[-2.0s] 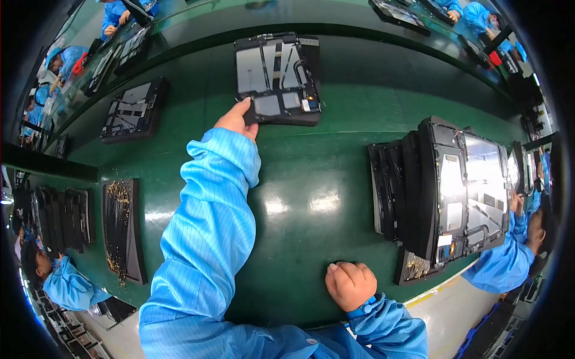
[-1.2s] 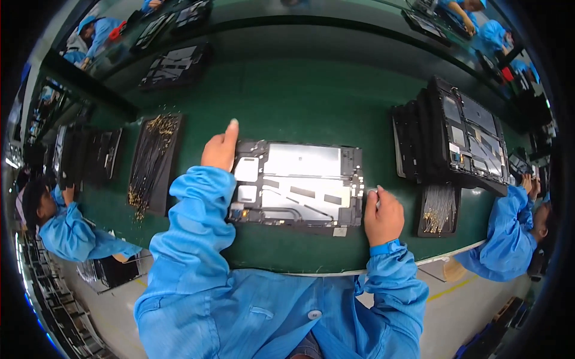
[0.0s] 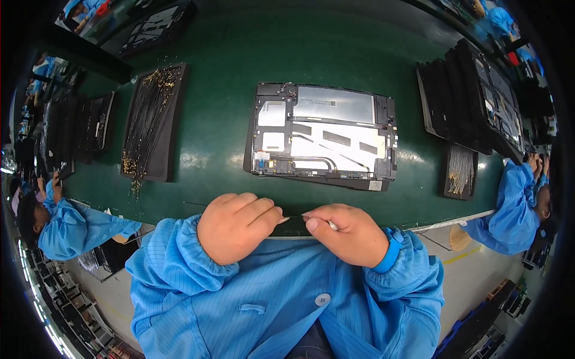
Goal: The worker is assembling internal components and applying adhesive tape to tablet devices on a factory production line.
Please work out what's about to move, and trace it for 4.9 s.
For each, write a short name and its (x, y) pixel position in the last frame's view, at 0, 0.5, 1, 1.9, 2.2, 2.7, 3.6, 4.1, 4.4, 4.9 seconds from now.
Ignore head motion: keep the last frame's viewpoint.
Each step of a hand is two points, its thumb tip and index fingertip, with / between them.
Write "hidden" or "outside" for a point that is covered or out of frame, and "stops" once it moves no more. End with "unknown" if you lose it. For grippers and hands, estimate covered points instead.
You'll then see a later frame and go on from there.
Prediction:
small white pressing tool: (332, 225) (335, 217) (329, 170) (316, 165) (331, 156) hidden hidden (465, 216) (369, 235) (384, 179)
thin black antenna cable: (252, 212) (255, 209) (235, 187) (256, 181) (248, 173) hidden hidden hidden hidden hidden
thin gray antenna cable: hidden hidden hidden hidden hidden hidden hidden (465, 195) (337, 227) (321, 150)
left hand: (274, 223)/(275, 212) (294, 219)/(300, 211) (292, 181)/(294, 172) (269, 189)/(273, 191) (236, 171)/(241, 170) (287, 181)/(292, 182) (257, 165)/(269, 178) (285, 201)/(282, 188) (328, 231)/(344, 220) (341, 179)/(344, 173)
right hand: (310, 226)/(306, 217) (314, 214)/(307, 221) (345, 151)/(342, 139) (319, 147)/(318, 141) (355, 127)/(343, 122) (307, 152)/(299, 135) (447, 181)/(448, 178) (461, 202)/(454, 201) (353, 236)/(342, 237) (406, 169)/(399, 157)

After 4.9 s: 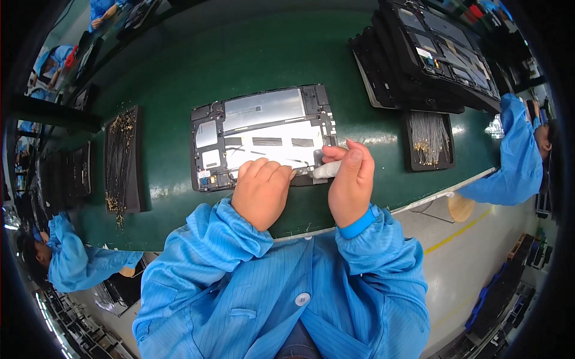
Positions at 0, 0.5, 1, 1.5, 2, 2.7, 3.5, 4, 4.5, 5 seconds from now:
open tablet chassis on foam pad: (262, 137) (262, 137) (262, 137) (257, 136) (154, 47) stops
open tablet chassis on foam pad: (442, 49) (442, 49) (442, 49) (442, 49) (442, 49) (455, 37) (262, 151) stops
small white pressing tool: (327, 170) (318, 168) (345, 167) (346, 178) (366, 180) (363, 180) hidden hidden hidden hidden
thin black antenna cable: hidden hidden hidden hidden hidden hidden hidden hidden (118, 157) (221, 220)
left hand: (288, 179)/(288, 172) (288, 179)/(289, 172) (203, 143)/(193, 133) (189, 157)/(202, 159) (233, 43)/(233, 61) outside/(404, 13) (138, 150)/(132, 150) (127, 158)/(125, 162) (121, 161)/(120, 163) (211, 228)/(206, 219)
right hand: (348, 153)/(343, 142) (335, 156)/(332, 147) (349, 134)/(344, 129) (340, 170)/(343, 160) (359, 169)/(362, 162) (358, 169)/(359, 161) (298, 208)/(296, 194) (264, 212)/(264, 202) (259, 204)/(262, 195) (259, 219)/(259, 211)

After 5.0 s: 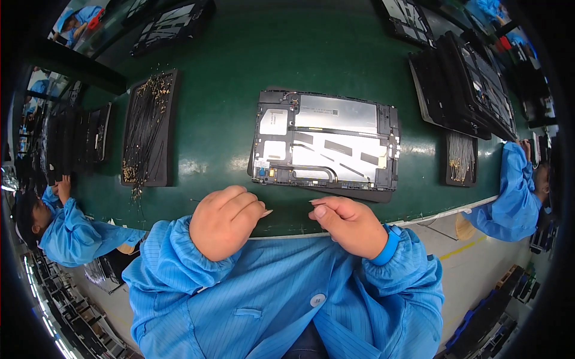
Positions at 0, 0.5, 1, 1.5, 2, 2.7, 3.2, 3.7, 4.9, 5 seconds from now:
small white pressing tool: hidden hidden (333, 240) (329, 181) (321, 180) (329, 169) (329, 165) hidden hidden hidden
thin black antenna cable: (274, 208) (275, 208) (250, 202) (239, 191) (241, 186) (248, 186) (286, 198) (291, 161) (274, 127) (274, 127)
left hand: (261, 215)/(260, 205) (266, 214)/(269, 201) (296, 212)/(302, 203) (293, 191)/(296, 181) (291, 192)/(295, 183) (270, 197)/(270, 196) (285, 216)/(284, 205) (293, 195)/(297, 192) unknown
right hand: (318, 211)/(311, 203) (314, 216)/(314, 216) (315, 199)/(307, 213) (347, 164)/(347, 150) (332, 169)/(332, 161) (348, 145)/(338, 143) (354, 139)/(344, 131) (284, 164)/(286, 149) (447, 195)/(449, 194) (447, 193)/(448, 193)

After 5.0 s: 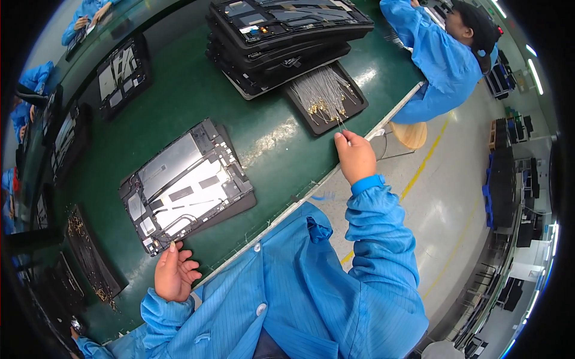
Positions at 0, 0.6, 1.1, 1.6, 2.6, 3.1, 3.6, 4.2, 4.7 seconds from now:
open tablet chassis on foam pad: (186, 186) (186, 186) (186, 186) (186, 186) (186, 186) (184, 189) (176, 173) (124, 150) (62, 152)
open tablet chassis on foam pad: (122, 74) (122, 74) (122, 74) (122, 74) (122, 74) (122, 74) (122, 74) (47, 137) (65, 216)
small white pressing tool: hidden (265, 255) (230, 198) (225, 200) (220, 212) (278, 196) (266, 211) (211, 178) (166, 104)
thin gray antenna cable: (340, 121) (229, 256) (184, 206) (185, 206) (177, 208) hidden hidden hidden hidden
left hand: (169, 246)/(181, 245) (236, 273)/(236, 264) (210, 220)/(207, 214) (210, 220)/(208, 214) (211, 226)/(210, 215) (128, 220)/(122, 219) (78, 172)/(93, 177) (53, 161)/(60, 157) (72, 271)/(76, 253)
right hand: (337, 137)/(344, 132) (248, 268)/(248, 266) (238, 185)/(239, 173) (232, 192)/(234, 178) (204, 216)/(205, 208) (246, 166)/(256, 158) (247, 180)/(248, 178) (194, 144)/(204, 144) (153, 66)/(164, 73)

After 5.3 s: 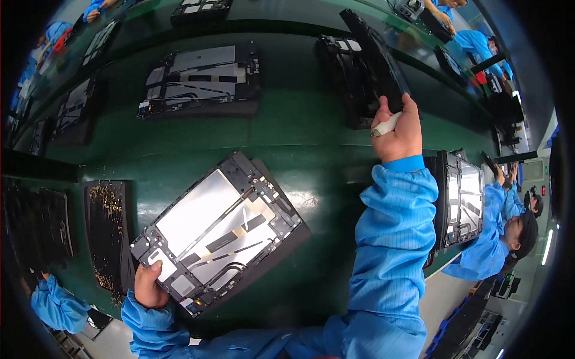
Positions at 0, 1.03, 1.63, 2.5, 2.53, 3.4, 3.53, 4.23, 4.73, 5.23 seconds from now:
open tablet chassis on foam pad: (218, 233) (216, 234) (265, 291) (298, 263) stops
open tablet chassis on foam pad: (377, 61) (361, 75) (389, 176) stops
small white pressing tool: (386, 126) (349, 174) (357, 311) (298, 321) (299, 322) (313, 330) (312, 328) (307, 345) (304, 304) (294, 307)
thin black antenna cable: hidden hidden hidden hidden hidden (262, 344) (262, 340) (241, 337) (219, 318) (220, 314)
left hand: (157, 266)/(165, 244) (157, 259)/(167, 240) (204, 286)/(214, 267) (123, 223)/(119, 221) (120, 225)/(116, 222) (249, 334)/(249, 331) (255, 332)/(255, 327) (279, 335)/(283, 333) (265, 303)/(268, 299) (265, 304)/(268, 299)
right hand: (406, 94)/(392, 98) (366, 127)/(362, 131) (367, 291)/(369, 266) (283, 323)/(282, 308) (284, 322)/(283, 308) (296, 337)/(293, 329) (294, 334)/(293, 328) (295, 327)/(286, 328) (326, 295)/(331, 267) (307, 301)/(312, 286)

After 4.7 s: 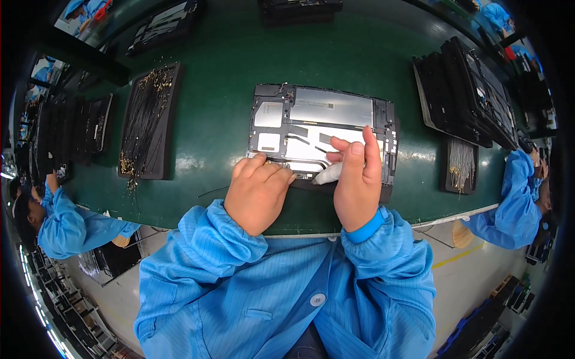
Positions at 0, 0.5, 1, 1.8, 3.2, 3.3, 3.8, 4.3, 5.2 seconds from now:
small white pressing tool: (329, 173) (318, 172) (319, 167) (321, 160) hidden hidden (388, 210) (377, 181) (363, 169)
thin black antenna cable: (229, 188) (232, 180) (230, 180) (277, 190) (281, 132) (281, 128) (281, 128) (281, 128) hidden
thin gray antenna cable: hidden hidden hidden hidden (442, 193) (379, 209) (298, 123) (293, 118) (299, 116)
left hand: (286, 182)/(289, 174) (286, 185)/(290, 174) (282, 186)/(285, 172) (287, 210)/(287, 201) (298, 219)/(295, 200) (324, 243)/(333, 221) (332, 192)/(340, 182) (331, 183)/(336, 175) (318, 162)/(321, 150)
right hand: (352, 148)/(356, 129) (332, 161)/(337, 144) (286, 176)/(286, 165) (339, 130)/(333, 117) (429, 219)/(423, 217) (382, 251)/(375, 248) (395, 180)/(386, 164) (392, 171)/(400, 158) (374, 162)/(376, 150)

